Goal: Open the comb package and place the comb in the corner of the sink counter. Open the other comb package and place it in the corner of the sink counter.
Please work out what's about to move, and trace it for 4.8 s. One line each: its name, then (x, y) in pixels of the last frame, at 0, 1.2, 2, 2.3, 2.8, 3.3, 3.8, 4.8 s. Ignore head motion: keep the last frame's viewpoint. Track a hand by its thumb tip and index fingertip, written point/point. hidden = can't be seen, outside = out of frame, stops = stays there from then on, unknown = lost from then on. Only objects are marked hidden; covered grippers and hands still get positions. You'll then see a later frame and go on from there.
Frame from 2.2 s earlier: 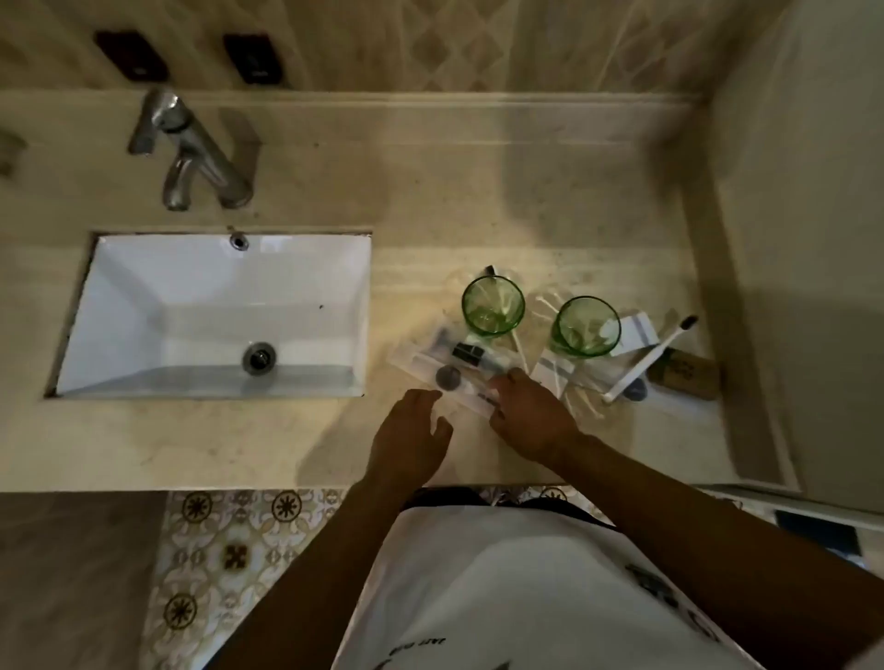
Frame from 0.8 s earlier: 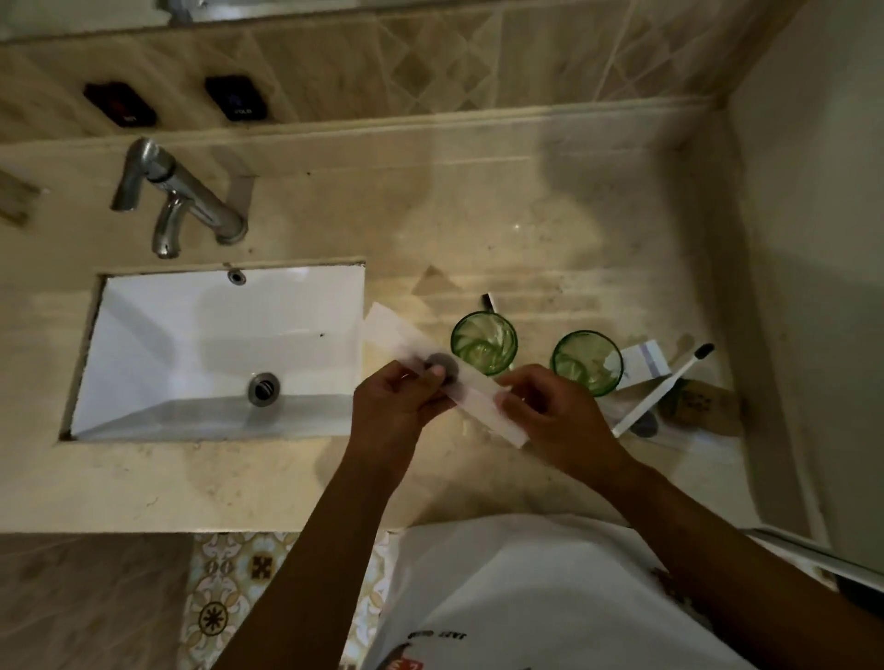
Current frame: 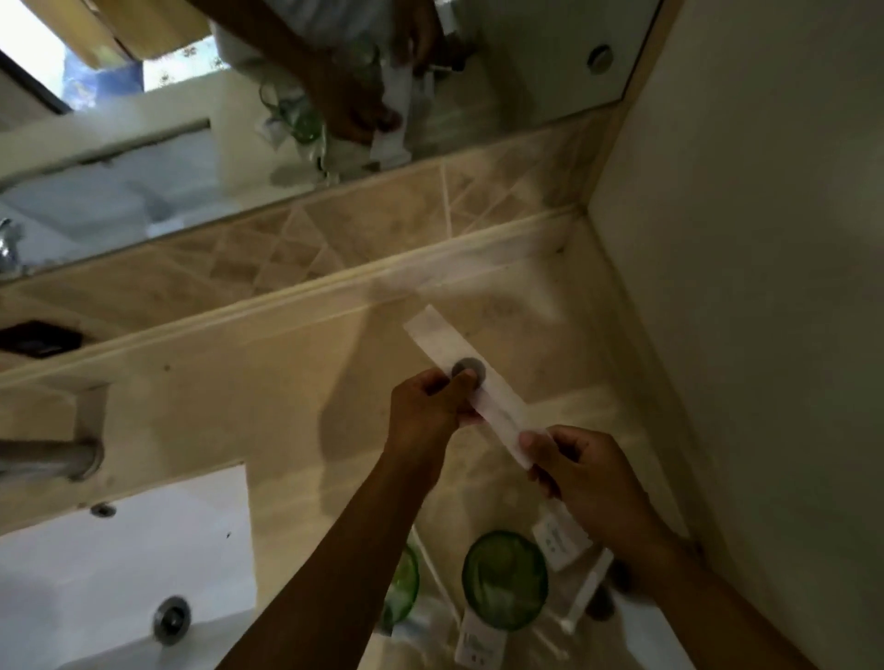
wrapped comb with round grey label: (472, 378) (561, 316) (572, 314) stops
wrapped comb with round grey label: (601, 604) (601, 604) (601, 604) (601, 604) (601, 604) (601, 604) (601, 604) outside
wrapped razor with black label: (379, 622) (379, 622) (379, 622) (379, 622) (379, 622) (365, 639) (377, 657) (377, 657)
left hand: (475, 372)/(480, 382) (545, 336)/(538, 305) (529, 344)/(520, 318) (398, 402)/(396, 415) outside outside outside outside/(548, 639)
right hand: (523, 434)/(524, 471) (544, 394)/(561, 365) (560, 395)/(577, 365) (526, 434)/(517, 431) outside outside/(386, 661) outside/(595, 629) outside

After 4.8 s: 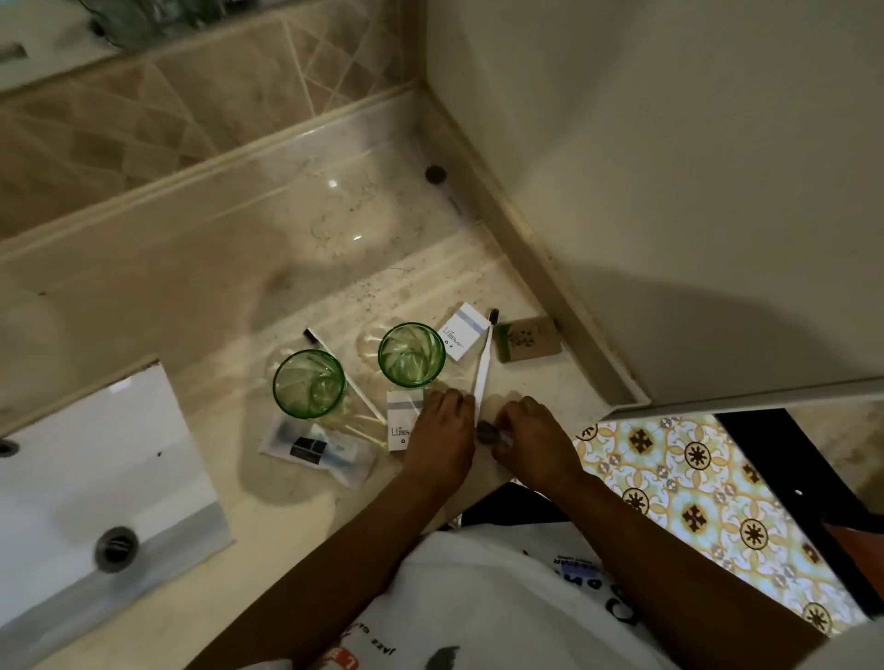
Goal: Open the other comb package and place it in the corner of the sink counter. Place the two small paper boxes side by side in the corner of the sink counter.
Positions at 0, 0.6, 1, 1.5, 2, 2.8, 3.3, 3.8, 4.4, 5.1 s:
wrapped comb with round grey label: (488, 432) (494, 431) (413, 380) (377, 270) (401, 216) (412, 201) (410, 200) (409, 191) stops
small white paper box: (402, 419) (402, 419) (402, 419) (402, 419) (402, 419) (402, 419) (402, 419) (402, 419) (402, 419) (386, 442)
left hand: (455, 444)/(463, 412) (446, 438)/(439, 410) (340, 382)/(327, 362) (368, 263)/(372, 271) (394, 216)/(400, 217) (413, 212)/(413, 180) (412, 203)/(408, 179) (354, 227)/(357, 223) (354, 442)/(368, 439) (346, 476)/(352, 460)
right hand: (497, 449)/(502, 426) (519, 444)/(505, 419) (453, 379)/(451, 376) (424, 284)/(421, 280) (426, 247)/(426, 253) (434, 242)/(437, 226) (423, 245)/(429, 222) (454, 272)/(442, 265) (447, 397)/(438, 395) (400, 464)/(398, 433)

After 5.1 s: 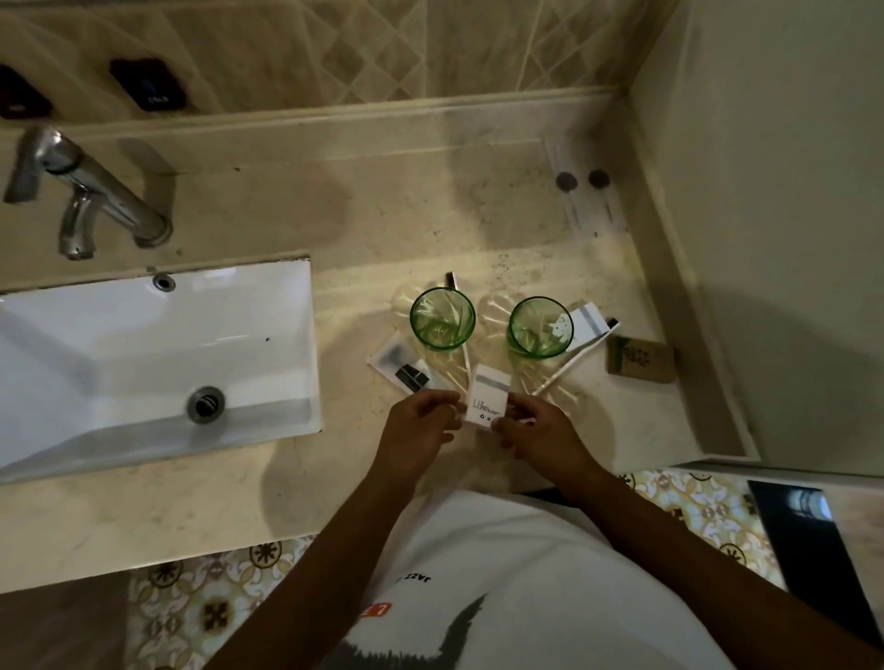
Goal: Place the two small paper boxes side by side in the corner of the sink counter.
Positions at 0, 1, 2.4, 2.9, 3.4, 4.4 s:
small white paper box: (488, 397) (524, 267) (523, 155) stops
small white paper box: (583, 326) (583, 326) (583, 326) (583, 326) (576, 312) (492, 204)
left hand: (448, 410)/(458, 399) (499, 283)/(505, 268) (516, 159)/(501, 159) (545, 264)/(547, 277) (559, 288)/(557, 297) (486, 225)/(478, 198)
right hand: (495, 421)/(499, 395) (548, 278)/(550, 260) (530, 175)/(549, 148) (610, 288)/(612, 277) (587, 310)/(598, 292) (512, 210)/(508, 194)

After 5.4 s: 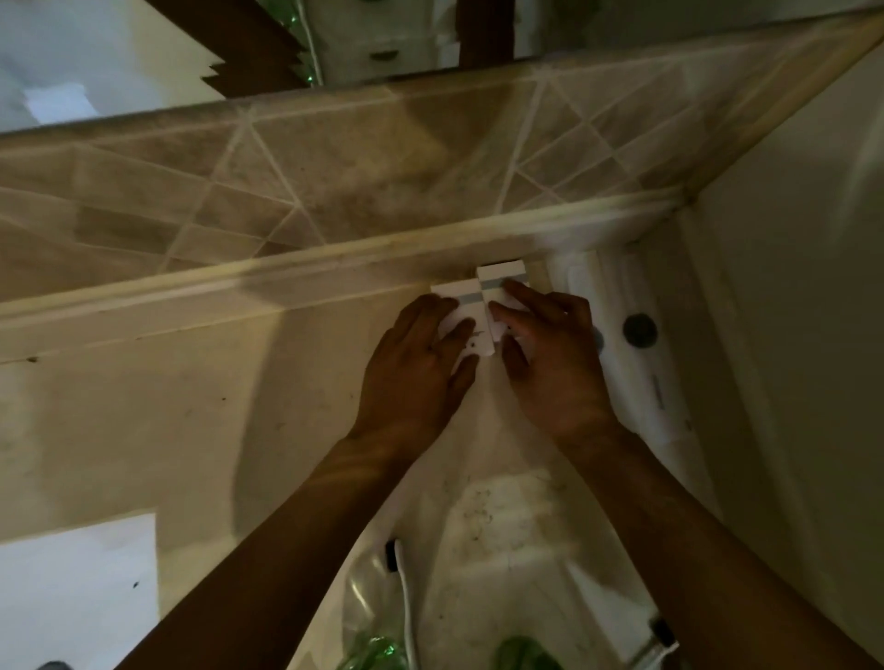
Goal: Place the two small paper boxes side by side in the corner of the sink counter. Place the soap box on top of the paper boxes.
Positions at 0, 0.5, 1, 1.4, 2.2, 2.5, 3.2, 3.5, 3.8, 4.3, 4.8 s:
small white paper box: (506, 292) (506, 295) (511, 320) stops
brown soap box: outside outside outside outside outside outside outside outside (470, 513) (477, 299) (478, 288)
left hand: (464, 359)/(457, 322) (469, 352)/(459, 318) (481, 374)/(464, 312) (496, 537)/(518, 526) outside outside outside outside (398, 561)/(404, 515) (442, 331)/(431, 286) (433, 324)/(428, 287)
right hand: (510, 338)/(499, 298) (505, 340)/(497, 298) (528, 368)/(527, 335) (649, 582)/(634, 563) outside outside outside outside (547, 531)/(537, 508) (520, 313)/(516, 286) (512, 296)/(511, 267)

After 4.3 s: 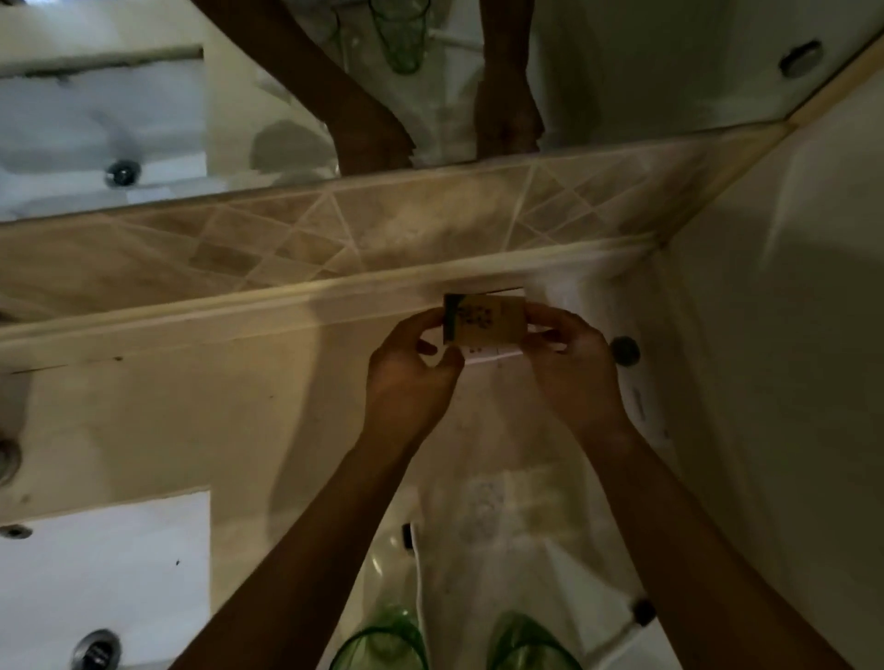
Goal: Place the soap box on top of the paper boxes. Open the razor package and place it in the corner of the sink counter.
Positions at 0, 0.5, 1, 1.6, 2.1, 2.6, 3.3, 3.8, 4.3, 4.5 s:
wrapped razor with black label: outside outside outside outside outside outside outside (348, 611) (405, 424) (414, 390)
left hand: (456, 343)/(448, 307) (448, 338)/(445, 309) (415, 367)/(432, 346) outside outside outside outside (315, 667)/(324, 647) (381, 453)/(372, 432) (387, 415)/(384, 396)
right hand: (519, 331)/(517, 310) (514, 317)/(514, 294) (535, 337)/(542, 306) outside outside outside outside (336, 658)/(339, 644) (411, 427)/(404, 424) (424, 395)/(412, 383)

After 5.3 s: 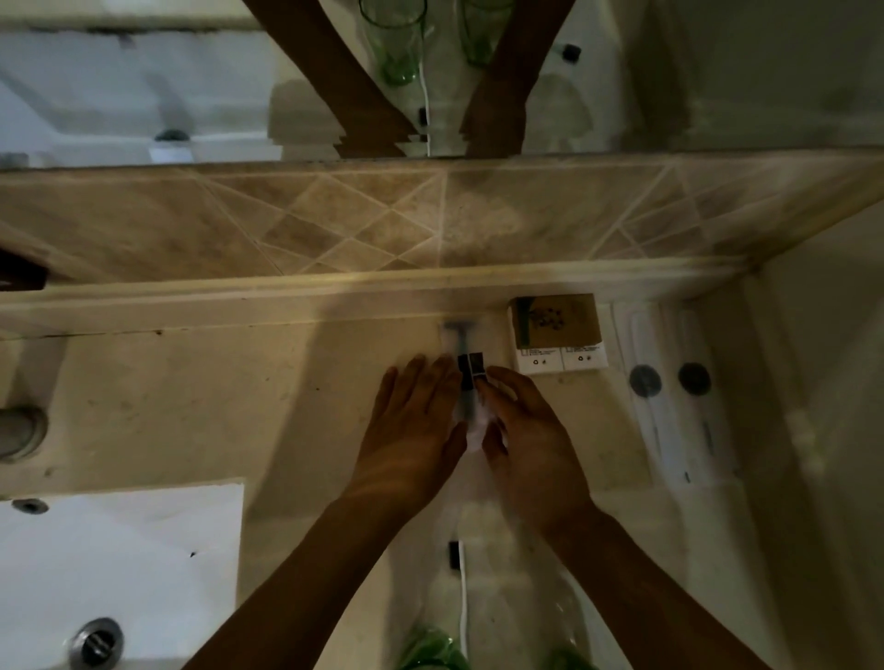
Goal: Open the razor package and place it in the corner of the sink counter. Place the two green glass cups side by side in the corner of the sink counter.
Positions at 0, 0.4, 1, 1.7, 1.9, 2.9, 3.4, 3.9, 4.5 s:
green glass cup: (434, 653) (434, 653) (434, 653) outside (410, 669) (382, 363) (387, 327) stops
green glass cup: (572, 660) (572, 660) (572, 660) (572, 660) (572, 660) (572, 660) (572, 660) (572, 660) outside
left hand: (465, 424)/(453, 367) (468, 413)/(455, 355) (387, 500)/(390, 486) outside outside (316, 423)/(331, 393) (322, 389)/(337, 357) (364, 478)/(386, 459) outside
right hand: (487, 430)/(482, 378) (489, 418)/(485, 367) (517, 518)/(502, 493) outside outside/(441, 644) (414, 411)/(419, 375) (422, 378)/(428, 335) (512, 471)/(500, 443) outside

